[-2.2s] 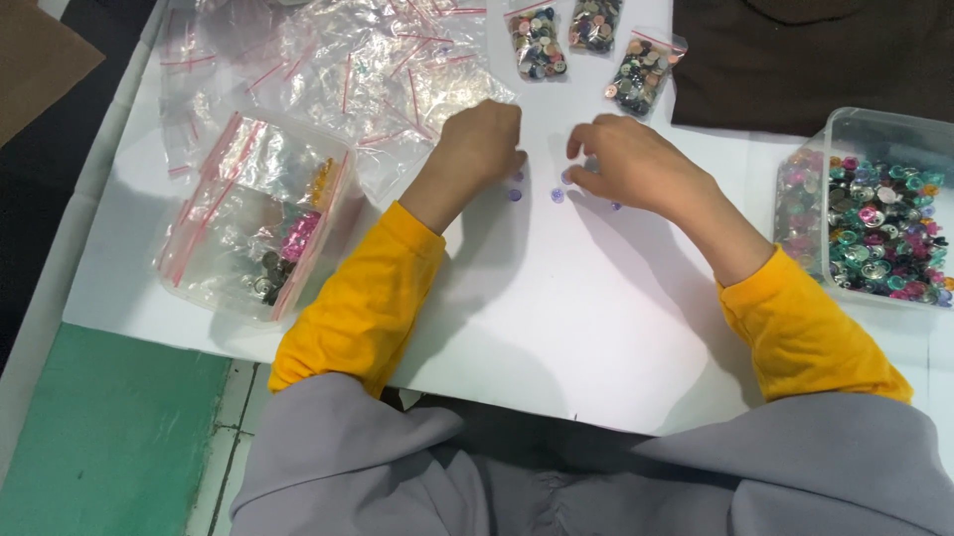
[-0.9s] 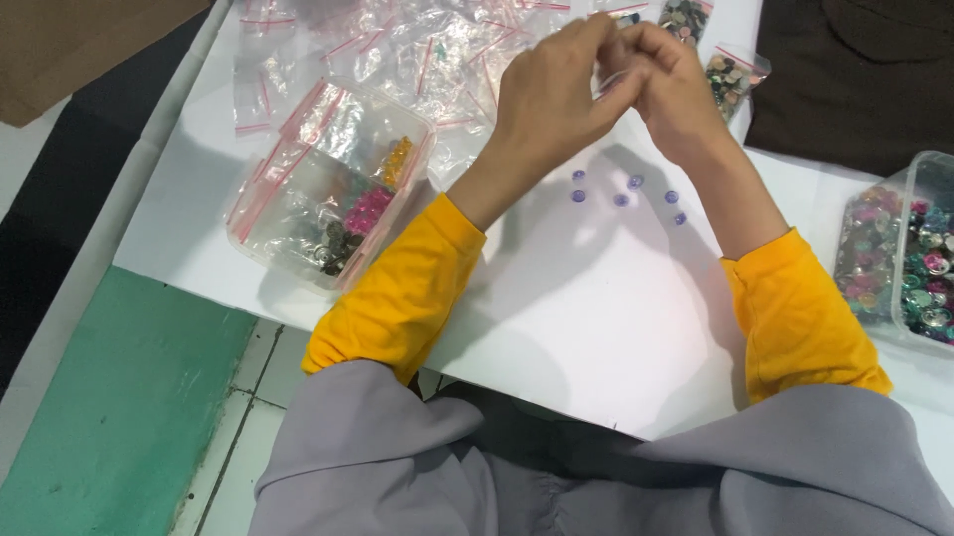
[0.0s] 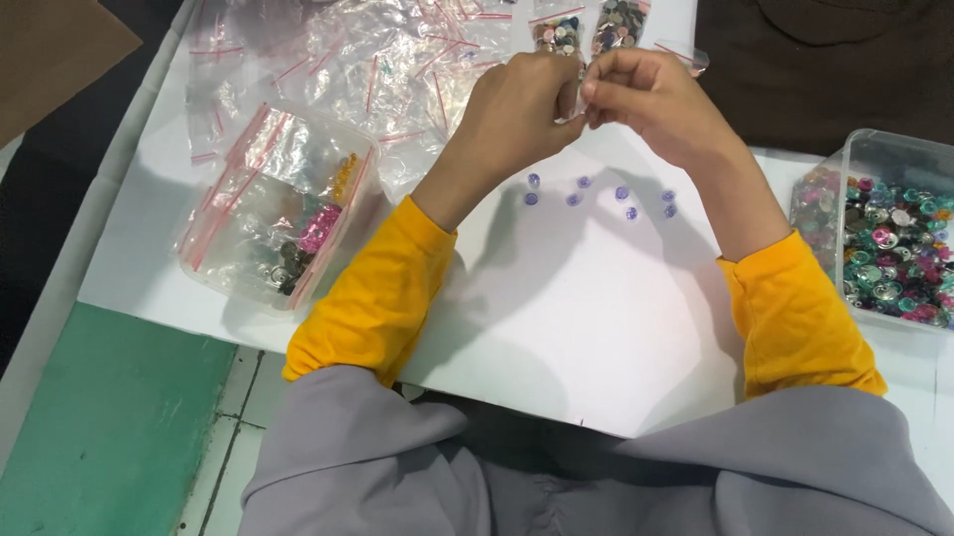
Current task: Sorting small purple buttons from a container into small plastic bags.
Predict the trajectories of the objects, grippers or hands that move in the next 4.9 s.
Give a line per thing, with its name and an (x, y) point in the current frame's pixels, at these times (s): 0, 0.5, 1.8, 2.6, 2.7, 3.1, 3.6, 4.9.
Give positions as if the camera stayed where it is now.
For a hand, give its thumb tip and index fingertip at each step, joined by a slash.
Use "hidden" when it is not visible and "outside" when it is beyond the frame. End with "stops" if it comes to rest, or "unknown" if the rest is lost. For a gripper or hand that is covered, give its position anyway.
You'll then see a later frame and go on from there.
small clear zip bag with red seal: (578, 98) (583, 120) (487, 170) (541, 196) (544, 196) (533, 191) (539, 197) (590, 198)
pair of small purple buttons: (532, 189) (532, 189) (527, 200) (538, 209) (539, 207) (533, 201) (534, 210) hidden
pair of small purple buttons: (578, 191) (578, 191) hidden hidden hidden hidden (582, 166) hidden
left hand: (571, 118)/(558, 112) (567, 102)/(569, 107) (513, 179)/(479, 126) (571, 210)/(551, 159) (571, 209)/(550, 157) (562, 198)/(529, 146) (569, 205)/(543, 155) (623, 209)/(597, 163)
right hand: (583, 91)/(586, 91) (585, 113)/(572, 64) (532, 209)/(520, 183) (571, 193)/(549, 173) (584, 184)/(561, 165) (576, 213)/(565, 204) (580, 178)/(569, 157) (627, 189)/(618, 168)

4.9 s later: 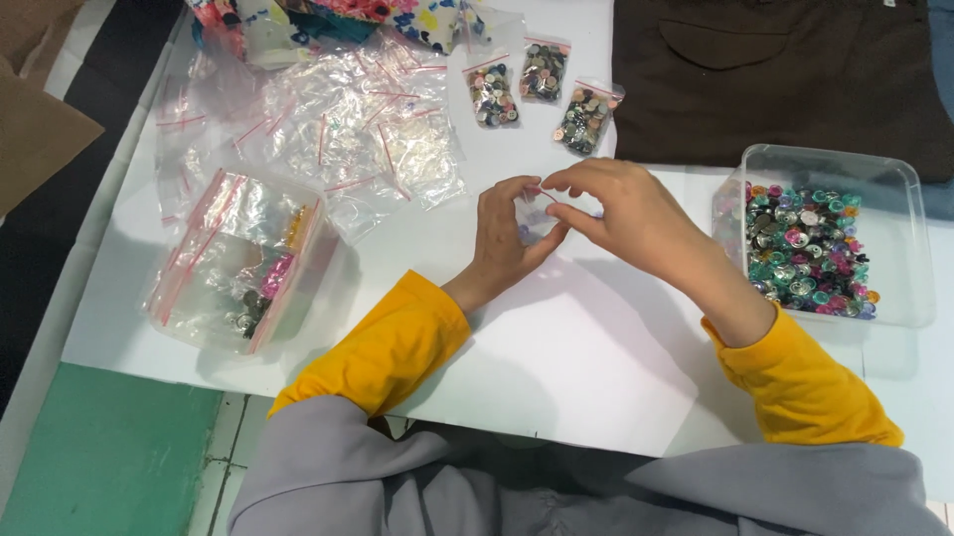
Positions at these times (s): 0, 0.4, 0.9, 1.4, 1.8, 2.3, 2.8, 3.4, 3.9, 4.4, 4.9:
small clear zip bag with red seal: (535, 217) (531, 213) (536, 217) (537, 218) (540, 219) (536, 223) (538, 219) (562, 180) (563, 184) (567, 200) (565, 191)
pair of small purple buttons: hidden (595, 222) (576, 182) hidden hidden hidden hidden hidden hidden hidden hidden
left hand: (567, 224)/(536, 185) (560, 212)/(523, 173) (568, 224)/(536, 184) (566, 221)/(534, 182) (568, 223)/(539, 185) (567, 227)/(540, 188) (577, 237)/(540, 178) (545, 185)/(552, 178) (557, 220)/(556, 181) (554, 227)/(555, 188) (554, 231)/(556, 196)
right hand: (556, 207)/(547, 189) (600, 235)/(598, 207) (579, 194)/(568, 168) (651, 219)/(641, 193) (614, 211)/(602, 194) (553, 216)/(541, 197) (561, 216)/(557, 207) (560, 199)/(562, 190) (568, 199)/(564, 198) (566, 204)/(562, 195) (568, 210)/(567, 198)

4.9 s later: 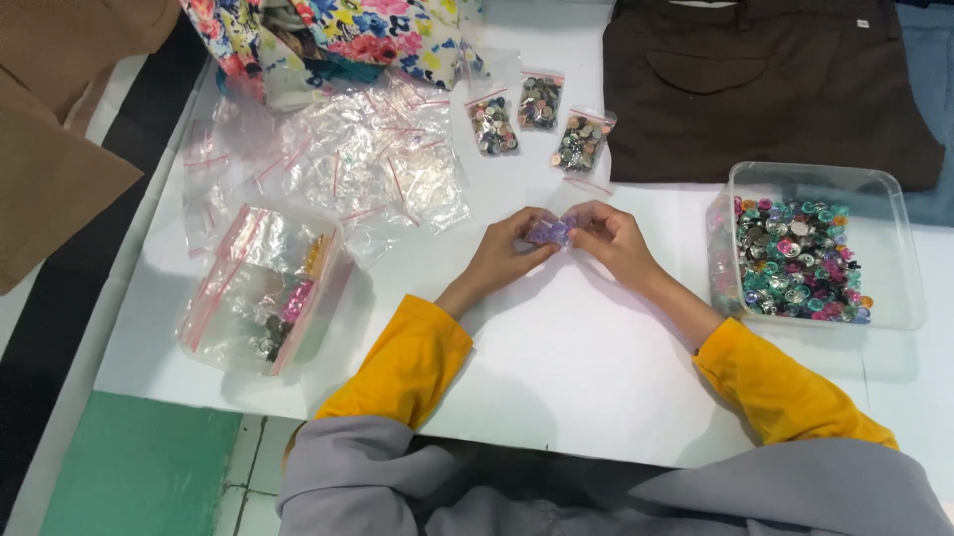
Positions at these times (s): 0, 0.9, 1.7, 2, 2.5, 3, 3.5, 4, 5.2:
small clear zip bag with red seal: (563, 213) (570, 214) (569, 212) (567, 203) (575, 210) (577, 213) (574, 224) (569, 224) (563, 235)
left hand: (555, 251)/(555, 218) (555, 246)/(555, 222) (545, 235)/(551, 225) (541, 231)/(547, 210) (549, 238)/(552, 218) (549, 257)/(547, 219) (546, 251)/(547, 223) (551, 248)/(549, 228) (551, 263)/(546, 236)
right hand: (567, 231)/(566, 219) (566, 242)/(563, 220) (565, 236)/(562, 221) (564, 238)/(561, 223) (561, 237)/(566, 232) (562, 230)/(568, 233) (560, 239)/(565, 234) (561, 241)/(555, 221) (556, 254)/(548, 228)

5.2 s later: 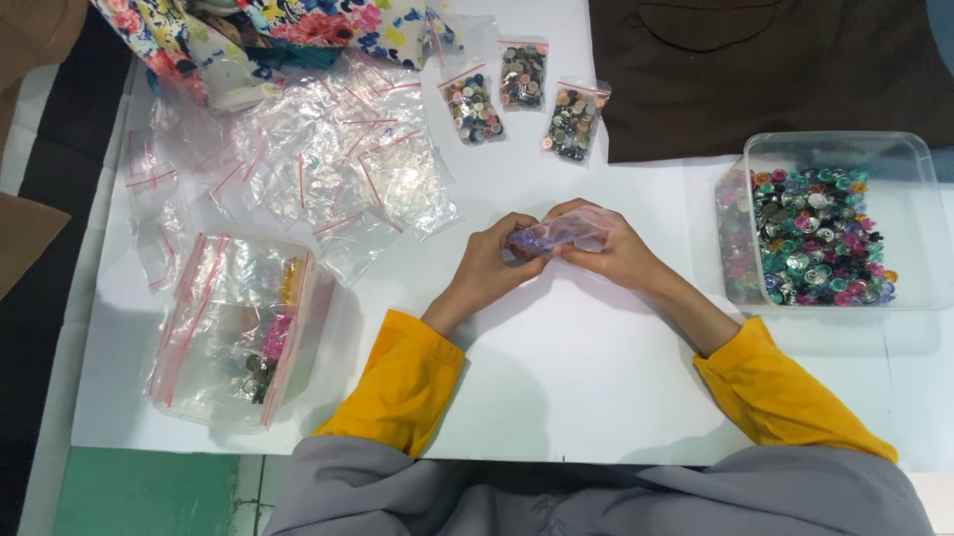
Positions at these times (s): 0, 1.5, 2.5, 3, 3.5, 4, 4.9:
small clear zip bag with red seal: (559, 231) (563, 224) (563, 209) (552, 206) (533, 226) (547, 209) (555, 207)
left hand: (548, 262)/(540, 232) (545, 242)/(541, 232) (536, 231)/(537, 231) (550, 248)/(539, 221) (554, 255)/(538, 234) (539, 234)/(536, 224) (547, 245)/(541, 232)
right hand: (553, 252)/(542, 225) (562, 249)/(552, 217) (552, 243)/(550, 209) (557, 237)/(559, 222) (558, 241)/(552, 227) (563, 228)/(558, 218) (555, 245)/(553, 227)

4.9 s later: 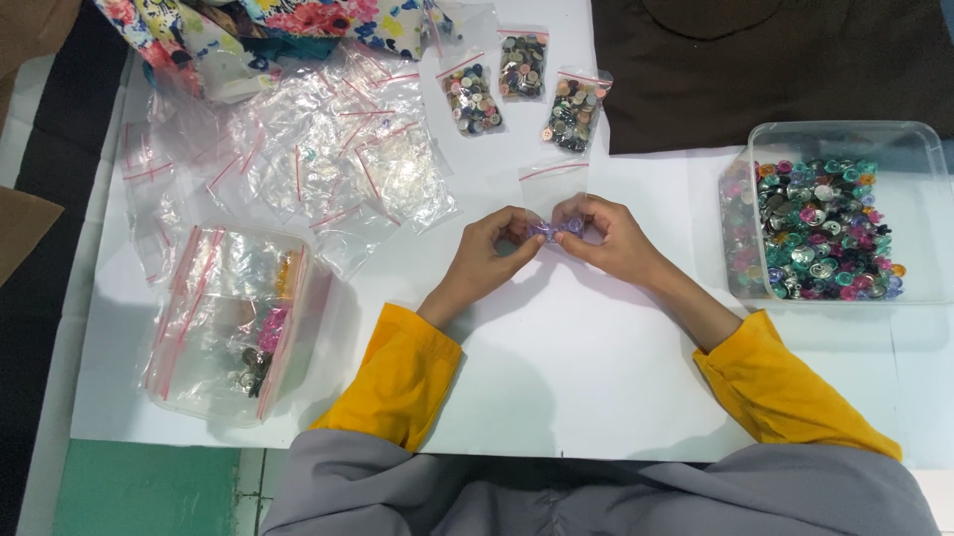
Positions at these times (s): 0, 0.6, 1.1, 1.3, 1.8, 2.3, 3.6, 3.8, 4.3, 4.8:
small clear zip bag with red seal: (555, 201) (554, 206) (552, 209) (550, 210) (565, 223) (559, 219) (564, 204) stops
left hand: (547, 239)/(540, 226) (542, 242)/(536, 229) (542, 241)/(533, 233) (558, 254)/(538, 233) (553, 253)/(552, 238) (549, 253)/(545, 244) (536, 224)/(538, 219) stops
right hand: (555, 239)/(553, 221) (554, 242)/(550, 224) (554, 244)/(550, 220) (553, 238)/(550, 223) (554, 247)/(547, 231) (553, 250)/(549, 233) (566, 214)/(557, 207) (564, 217)/(557, 210) stops

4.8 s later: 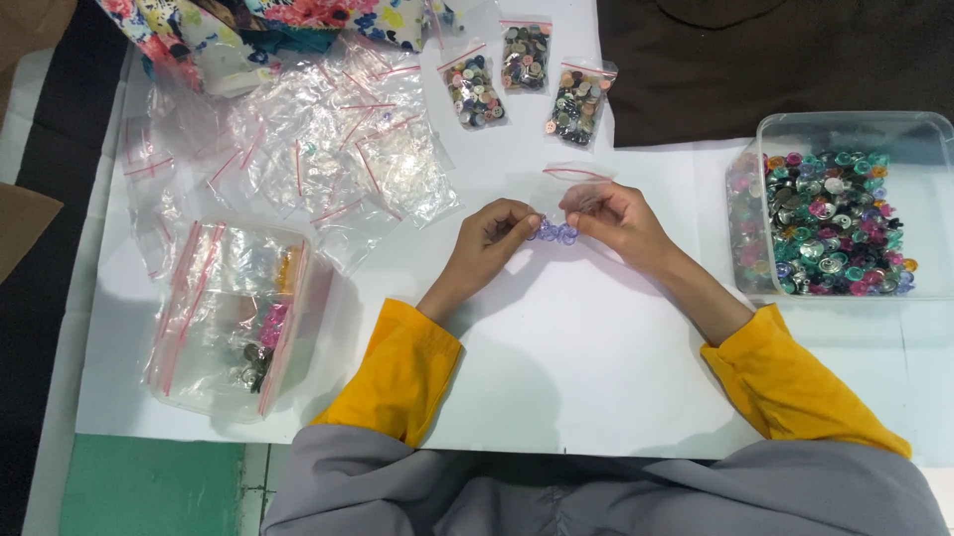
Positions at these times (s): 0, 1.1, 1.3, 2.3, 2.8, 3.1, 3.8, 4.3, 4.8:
small clear zip bag with red seal: (566, 205) (561, 206) (552, 229) (545, 249) (551, 262) (548, 264) (550, 267) (544, 262) (504, 246)
left hand: (538, 218)/(539, 226) (545, 234)/(541, 214) (544, 242)/(543, 226) (526, 209)/(536, 223) (546, 230)/(544, 231) (541, 227)/(540, 230) (547, 232)/(543, 234) (539, 226)/(530, 232) (511, 242)/(505, 215)
right hand: (568, 218)/(565, 202) (560, 227)/(554, 208) (553, 243)/(549, 224) (559, 216)/(552, 216) (552, 228)/(549, 226) (551, 230)/(551, 229) (550, 230)/(546, 229) (553, 228)/(550, 226) (517, 225)/(513, 218)

